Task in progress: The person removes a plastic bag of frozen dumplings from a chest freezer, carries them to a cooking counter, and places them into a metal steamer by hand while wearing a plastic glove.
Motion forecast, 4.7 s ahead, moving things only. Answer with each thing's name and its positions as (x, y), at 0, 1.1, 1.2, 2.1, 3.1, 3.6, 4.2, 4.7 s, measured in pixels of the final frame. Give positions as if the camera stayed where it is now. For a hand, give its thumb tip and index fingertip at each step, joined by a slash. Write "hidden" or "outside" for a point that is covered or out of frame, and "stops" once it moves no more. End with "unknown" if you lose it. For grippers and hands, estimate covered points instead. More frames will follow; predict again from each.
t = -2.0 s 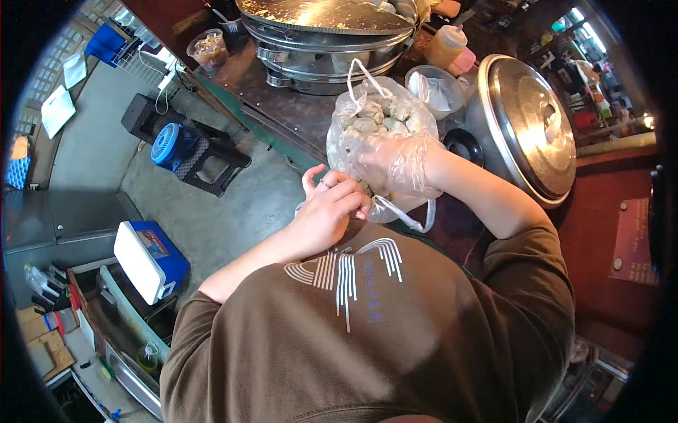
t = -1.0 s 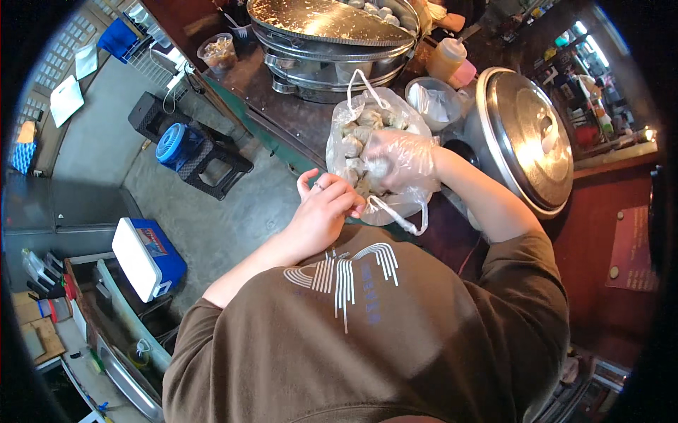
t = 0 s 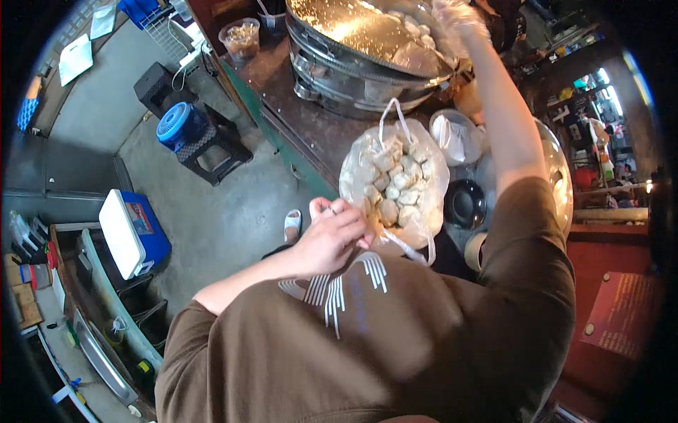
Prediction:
clear plastic bag of dumplings: (395, 185) (399, 192) (399, 193) (396, 202) (395, 191) stops
left hand: (367, 242)/(371, 244) (355, 241)/(370, 241) (358, 241)/(372, 241) (361, 238)/(372, 241) (362, 242)/(367, 242) (358, 239)/(370, 244) stops
right hand: (477, 17)/(474, 18) (355, 200)/(363, 189) (354, 203)/(360, 193) (418, 164)/(404, 160) (443, 2)/outside (375, 192)/(364, 172) (378, 204)/(362, 181) (484, 114)/(467, 83)

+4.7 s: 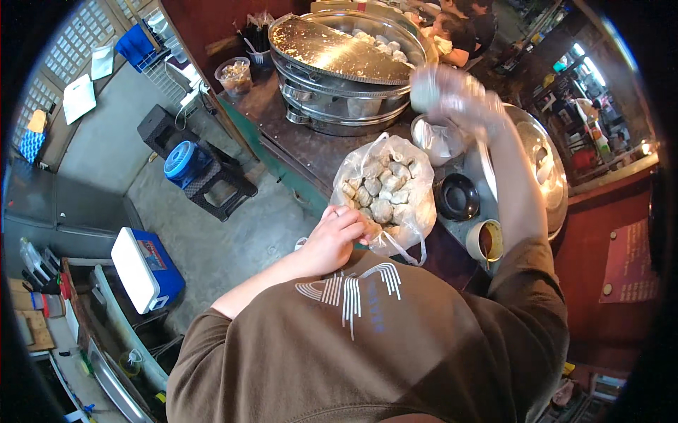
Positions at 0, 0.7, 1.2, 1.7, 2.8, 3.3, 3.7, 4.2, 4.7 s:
left hand: (354, 235)/(365, 237) (356, 241)/(367, 240) (355, 239)/(367, 240) (355, 239)/(365, 239) (358, 236)/(368, 236) (365, 244)/(372, 240) (367, 239)/(375, 238) (358, 243)/(369, 243) (357, 239)/(369, 240)
right hand: (441, 102)/(423, 82) (415, 31)/(416, 29) (386, 180)/(372, 170) (375, 172)/(367, 164) (388, 33)/(385, 36) (396, 27)/(393, 25) (403, 183)/(409, 177) (412, 215)/(406, 204) (406, 201)/(393, 189)

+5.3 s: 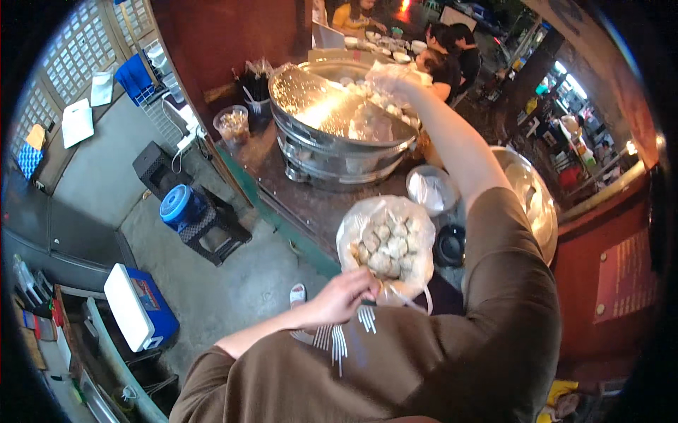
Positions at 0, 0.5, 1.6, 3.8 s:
right hand: (374, 80)/(370, 82) (397, 67)/(396, 65) (428, 277)/(405, 261) (443, 88)/(433, 78)

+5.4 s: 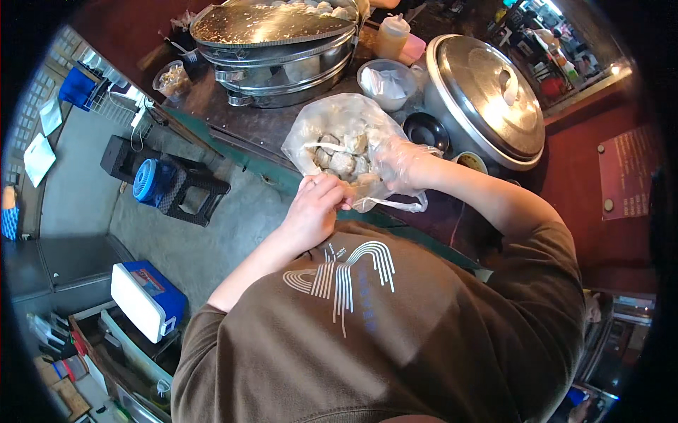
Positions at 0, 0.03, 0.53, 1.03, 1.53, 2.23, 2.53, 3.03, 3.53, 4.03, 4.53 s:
handful of dumplings: hidden hidden hidden hidden hidden hidden hidden (383, 143) outside hidden hidden
left hand: (337, 204)/(347, 199) (337, 205)/(347, 199) (335, 205)/(344, 201) (329, 197)/(340, 193) (336, 197)/(340, 187) (337, 186)/(338, 178) (329, 177)/(329, 168) (313, 166)/(311, 152) (314, 185)/(317, 172) (310, 184)/(313, 170) (314, 152)/(312, 119)
right hand: (395, 175)/(396, 168) (395, 175)/(397, 169) (388, 177)/(383, 165) (378, 175)/(377, 168) (369, 173)/(373, 173) (367, 169)/(370, 162) (364, 171)/(365, 161) (378, 151)/(370, 136) (317, 0)/outside outside (364, 149)/(351, 137)

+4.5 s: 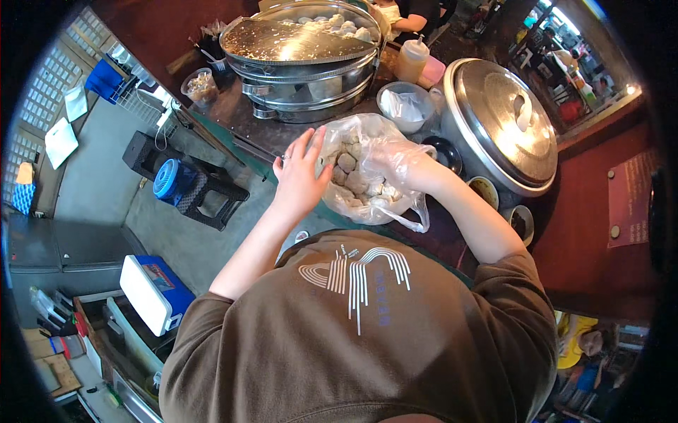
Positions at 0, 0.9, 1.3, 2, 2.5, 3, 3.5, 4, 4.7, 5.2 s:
handful of dumplings: hidden hidden (389, 95) (326, 5) hidden hidden hidden hidden hidden hidden
handful of dumplings: hidden hidden hidden hidden hidden hidden hidden hidden (391, 93) (350, 15)
left hand: (330, 168)/(330, 136) (339, 218)/(341, 201) (321, 208)/(320, 183) (282, 191)/(281, 177) (363, 234)/(365, 218) (361, 255)/(363, 246) (358, 250)/(358, 241) (364, 239)/(362, 227) (328, 206)/(330, 185) (263, 192)/(257, 179)
right hand: (378, 168)/(367, 155) (359, 188)/(353, 181) (392, 83)/(366, 76) outside (390, 166)/(384, 157) (382, 200)/(375, 194) (364, 215)/(351, 208) (367, 207)/(363, 199) (381, 77)/(359, 69) (342, 12)/(341, 12)

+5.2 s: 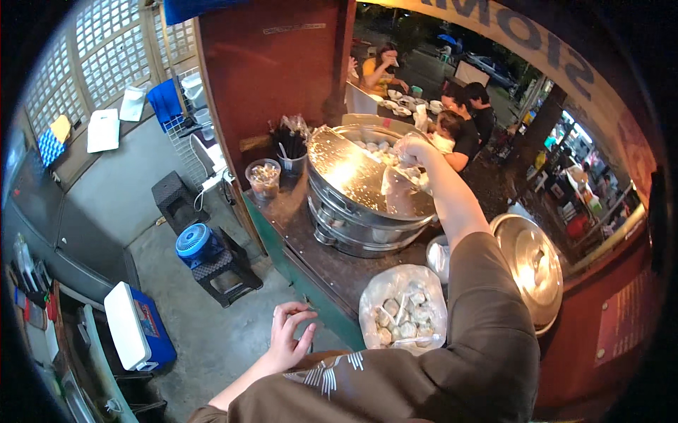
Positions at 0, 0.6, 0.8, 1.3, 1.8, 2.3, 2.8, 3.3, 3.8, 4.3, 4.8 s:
hinged metal steamer lid: (362, 176) (362, 176) (362, 176) (362, 176) (362, 176) (357, 178) (367, 179) (383, 151) (359, 181) stops
left hand: (315, 325)/(314, 313) (353, 346)/(360, 330) (383, 367)/(394, 348) (387, 370)/(390, 364) (331, 251)/(332, 239) (326, 197)/(325, 191) (333, 163)/(336, 163) (354, 133)/(355, 132) (315, 217)/(316, 214) (370, 323)/(379, 307) (354, 306)/(361, 272)
right hand: (399, 149)/(397, 149) (424, 165)/(417, 155) (427, 275)/(419, 270) (397, 345)/(400, 336) (406, 334)/(408, 325) (409, 338)/(413, 331) (413, 348)/(415, 337) (413, 350)/(419, 339) (409, 339)/(410, 331) (408, 322)/(407, 315) (409, 319)/(404, 309)

